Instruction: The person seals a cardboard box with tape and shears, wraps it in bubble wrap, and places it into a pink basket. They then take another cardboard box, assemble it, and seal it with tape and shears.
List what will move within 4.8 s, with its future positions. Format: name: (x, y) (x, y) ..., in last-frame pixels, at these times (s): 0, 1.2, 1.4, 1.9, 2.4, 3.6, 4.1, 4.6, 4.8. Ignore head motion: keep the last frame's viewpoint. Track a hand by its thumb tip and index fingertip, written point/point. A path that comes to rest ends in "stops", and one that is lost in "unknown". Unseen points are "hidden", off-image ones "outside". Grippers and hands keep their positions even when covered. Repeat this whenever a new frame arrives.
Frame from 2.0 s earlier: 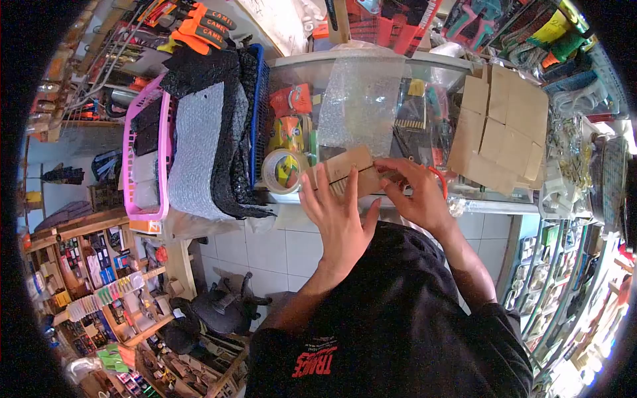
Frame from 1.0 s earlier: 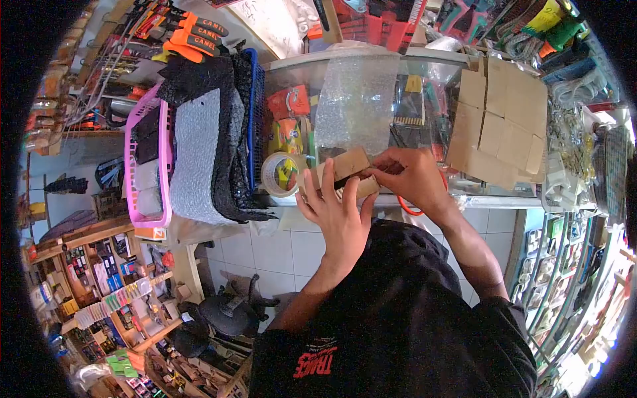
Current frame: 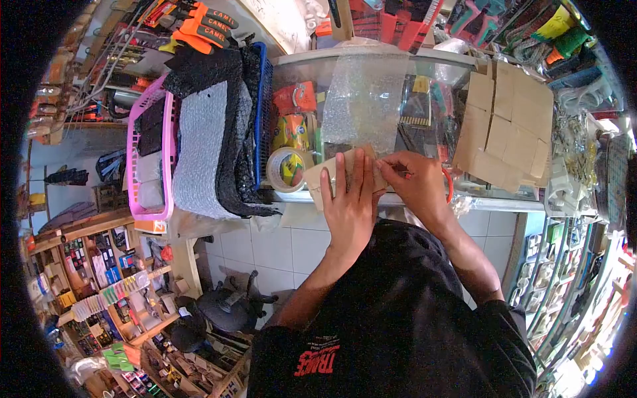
left hand: (379, 193)/(366, 158) (372, 193)/(368, 160) (374, 203)/(359, 171) (320, 196)/(308, 188) (309, 191)/(311, 199) (320, 198)/(313, 190) (329, 206)/(314, 185) (338, 215)/(308, 190) (335, 211)/(306, 188)
right hand: (382, 166)/(386, 160) (383, 194)/(379, 171) (378, 194)/(379, 173) (376, 196)/(380, 176) (376, 196)/(380, 175) (374, 197)/(379, 175) (375, 196)/(377, 173) (386, 196)/(378, 141) (372, 202)/(343, 161)

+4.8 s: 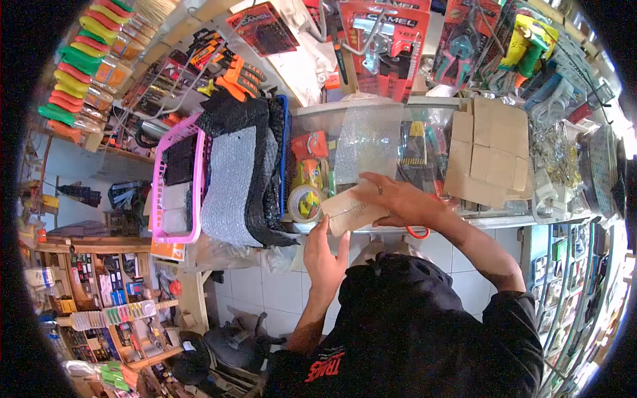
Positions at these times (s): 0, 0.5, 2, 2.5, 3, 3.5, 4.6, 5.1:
small brown cardboard box: (354, 207) (380, 163) (370, 153) (371, 167) (369, 174) (368, 179) (370, 186) (366, 185)
clear bubble wrap sheet: (368, 145) (368, 145) (368, 169) (369, 175) (370, 177) (368, 178) (363, 150) (366, 151)
left hand: (347, 235)/(323, 215) (357, 215)/(346, 199) (369, 227)/(366, 222) (372, 247)/(368, 242) (373, 248)/(368, 243) (371, 247)/(367, 242) (364, 185)/(357, 175) (367, 177)/(354, 173)
right hand: (378, 226)/(353, 192) (393, 187)/(388, 144) (384, 174)/(377, 136) (389, 191)/(376, 156) (387, 199)/(374, 163) (386, 204)/(373, 170) (390, 205)/(372, 168) (382, 177)/(380, 164)

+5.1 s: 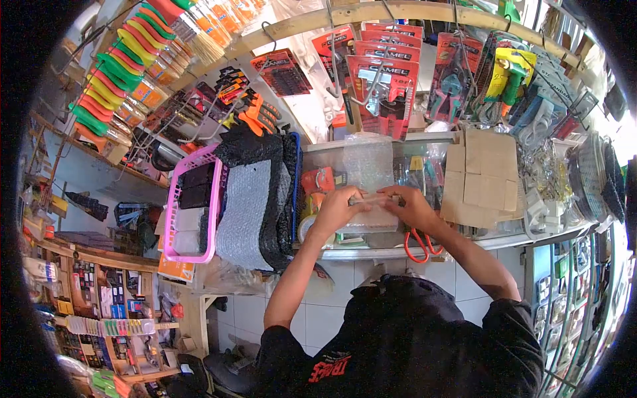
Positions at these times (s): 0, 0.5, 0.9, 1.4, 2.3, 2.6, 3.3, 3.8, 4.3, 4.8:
left hand: (370, 207)/(359, 204) (368, 198)/(357, 198) (367, 198)/(357, 198) (366, 195)/(361, 200) (375, 227)/(370, 195) (372, 220)/(368, 190) (361, 157)/(355, 145) (359, 151)/(353, 141) (357, 144)/(350, 138) (357, 170)/(357, 168)
right hand: (384, 206)/(382, 195) (383, 196)/(388, 195) (381, 194)/(387, 195) (382, 194)/(386, 196) (383, 192)/(386, 190) (378, 217)/(374, 191) (381, 219)/(374, 192) (383, 216)/(376, 193) stops

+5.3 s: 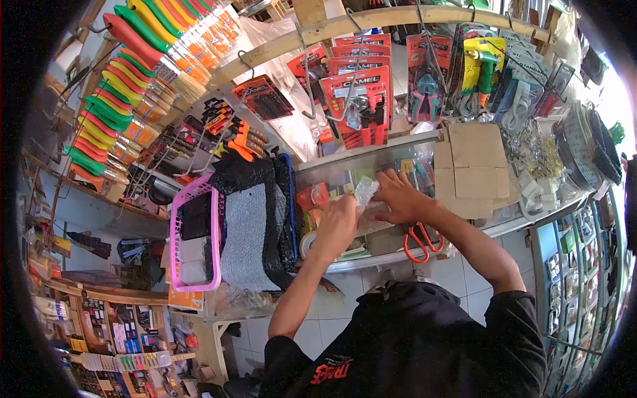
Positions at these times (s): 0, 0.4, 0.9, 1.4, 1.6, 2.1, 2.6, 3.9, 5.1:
left hand: (361, 212)/(353, 207) (365, 213)/(359, 198) (362, 199)/(358, 196) (351, 206)/(358, 194) (361, 212)/(358, 197) (363, 222)/(361, 207) (362, 227)/(361, 209) (361, 226)/(365, 209) (365, 230)/(357, 187)
right hand: (378, 219)/(371, 199) (375, 219)/(372, 198) (371, 199)/(369, 175) (376, 195)/(370, 190) (378, 192)/(369, 188) (385, 204)/(376, 194) (383, 218)/(375, 200) (382, 224)/(373, 210) (383, 225)/(375, 214)

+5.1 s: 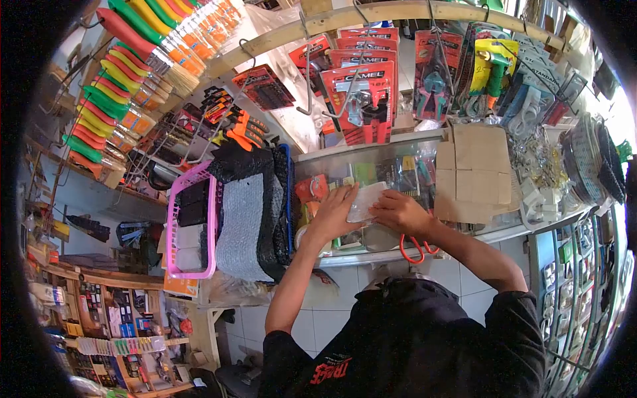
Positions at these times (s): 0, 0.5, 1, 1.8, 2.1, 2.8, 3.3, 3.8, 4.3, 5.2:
left hand: (361, 227)/(356, 183) (351, 214)/(354, 184) (375, 232)/(363, 204) (372, 210)/(365, 196) (372, 211)/(366, 187) stops
right hand: (379, 223)/(373, 211) (383, 221)/(373, 211) (390, 233)/(381, 225) (391, 216)/(386, 214) (377, 210)/(375, 220) (372, 215)/(370, 222) (377, 211)/(373, 217) (380, 205)/(381, 210) (377, 209)/(381, 207) (363, 224)/(361, 233)

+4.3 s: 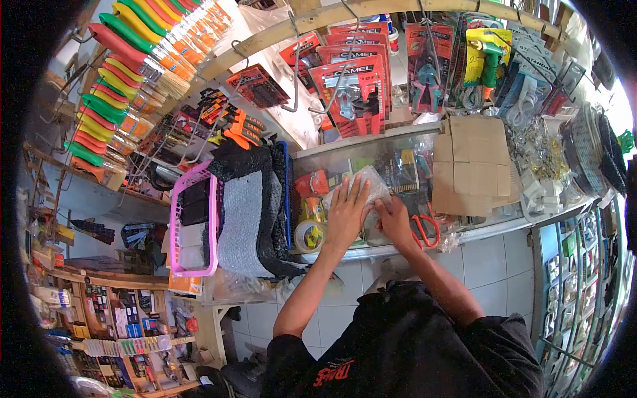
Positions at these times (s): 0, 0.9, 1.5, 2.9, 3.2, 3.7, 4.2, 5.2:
left hand: (370, 208)/(367, 182) (370, 204)/(362, 180) (368, 206)/(364, 180) (376, 204)/(382, 176) (375, 201)/(381, 176) (376, 203)/(382, 176) (374, 200)/(374, 171) (355, 205)/(352, 177)
right hand: (375, 203)/(379, 201) (361, 219)/(359, 228) (361, 212)/(357, 221) (386, 197)/(382, 208) (384, 196)/(381, 207) (384, 204)/(386, 207) (363, 220)/(381, 197) (353, 213)/(367, 196)

